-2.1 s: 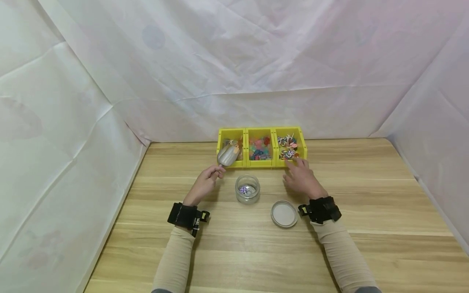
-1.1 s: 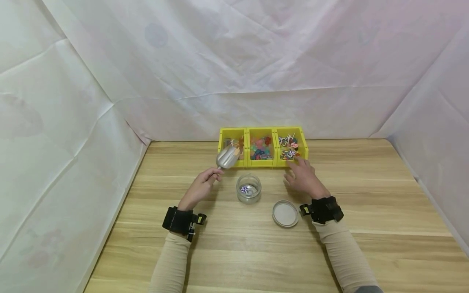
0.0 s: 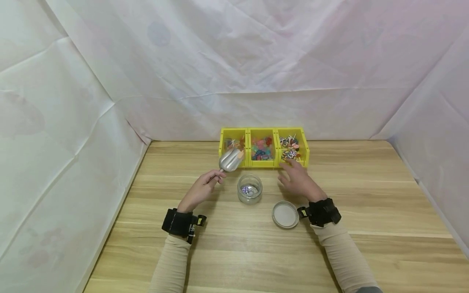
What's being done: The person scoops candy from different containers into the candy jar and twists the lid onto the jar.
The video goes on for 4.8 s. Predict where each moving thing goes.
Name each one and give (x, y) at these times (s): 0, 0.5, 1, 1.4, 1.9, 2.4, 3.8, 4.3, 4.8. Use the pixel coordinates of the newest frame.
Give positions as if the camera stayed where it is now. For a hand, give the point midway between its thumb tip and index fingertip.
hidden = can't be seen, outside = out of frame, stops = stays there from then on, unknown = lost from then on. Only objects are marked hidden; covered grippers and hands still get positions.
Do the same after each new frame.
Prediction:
metal scoop: (231, 161) (231, 163) (232, 164) (232, 165) (233, 165) (232, 165) (237, 167) stops
pale orange candy: (240, 154) (241, 155) (242, 157) (242, 158) (242, 159) (242, 159) (247, 161) (249, 162) (251, 162)
left hand: (221, 178) (222, 179) (222, 181) (222, 181) (222, 181) (222, 181) (226, 184) stops
right hand: (281, 171) (277, 172) (271, 179) (265, 185) (257, 186) (252, 188) (254, 188) (257, 186) (258, 185)

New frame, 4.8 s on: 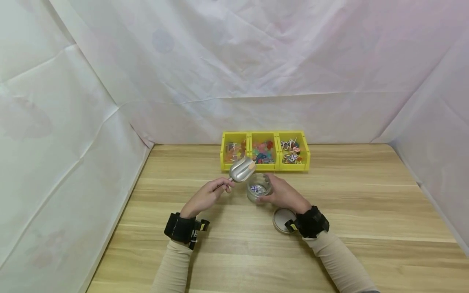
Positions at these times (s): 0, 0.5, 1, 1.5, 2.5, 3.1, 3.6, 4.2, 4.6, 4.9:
pale orange candy: (252, 164) (253, 166) (253, 167) (255, 168) (256, 170) (256, 170) (257, 173) (258, 173) stops

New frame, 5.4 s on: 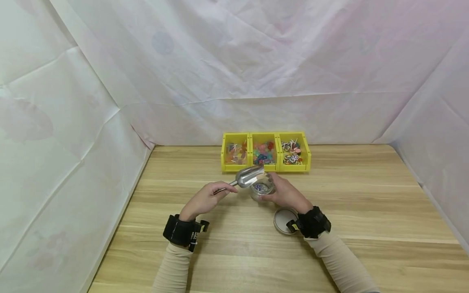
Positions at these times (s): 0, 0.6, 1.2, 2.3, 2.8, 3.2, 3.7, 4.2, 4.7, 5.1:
metal scoop: (248, 177) (248, 177) (248, 177) (244, 171) (240, 168) (236, 165) (233, 163) stops
pale orange candy: (261, 177) (262, 182) (264, 188) stops
left hand: (233, 193) (233, 193) (233, 193) (231, 187) (228, 185) (225, 183) (224, 181) stops

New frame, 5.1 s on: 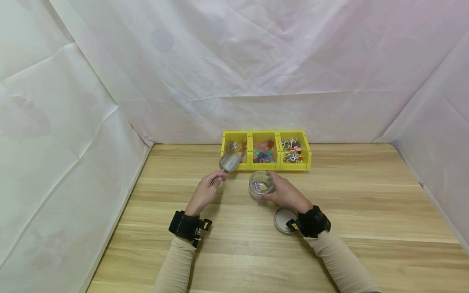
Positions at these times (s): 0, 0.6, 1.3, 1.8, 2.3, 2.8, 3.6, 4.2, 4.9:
left hand: (223, 178) (224, 177) (227, 174) (229, 171) (232, 167) (234, 168) (234, 172) (235, 177) (236, 180)

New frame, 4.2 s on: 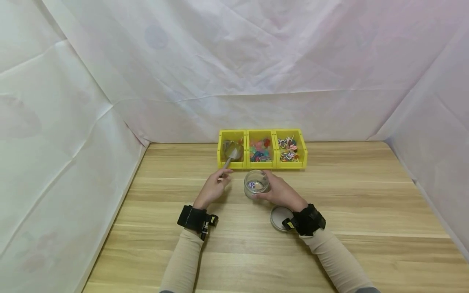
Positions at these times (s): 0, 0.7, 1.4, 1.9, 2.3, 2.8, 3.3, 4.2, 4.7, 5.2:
left hand: (232, 176) (233, 179) (239, 182) (243, 185) (245, 186) (247, 188) (251, 188) stops

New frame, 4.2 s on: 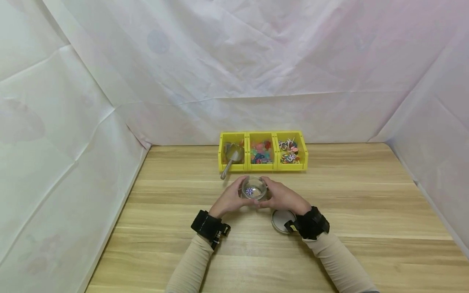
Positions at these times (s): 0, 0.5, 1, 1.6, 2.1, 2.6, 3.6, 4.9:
round beige jar lid: (284, 221) (284, 221) (284, 221) (284, 221) (284, 221) (284, 221) (280, 212) (278, 196)
right hand: (258, 194) (257, 194) (258, 194) (263, 200) (268, 205) (269, 212) (274, 212) (273, 190)

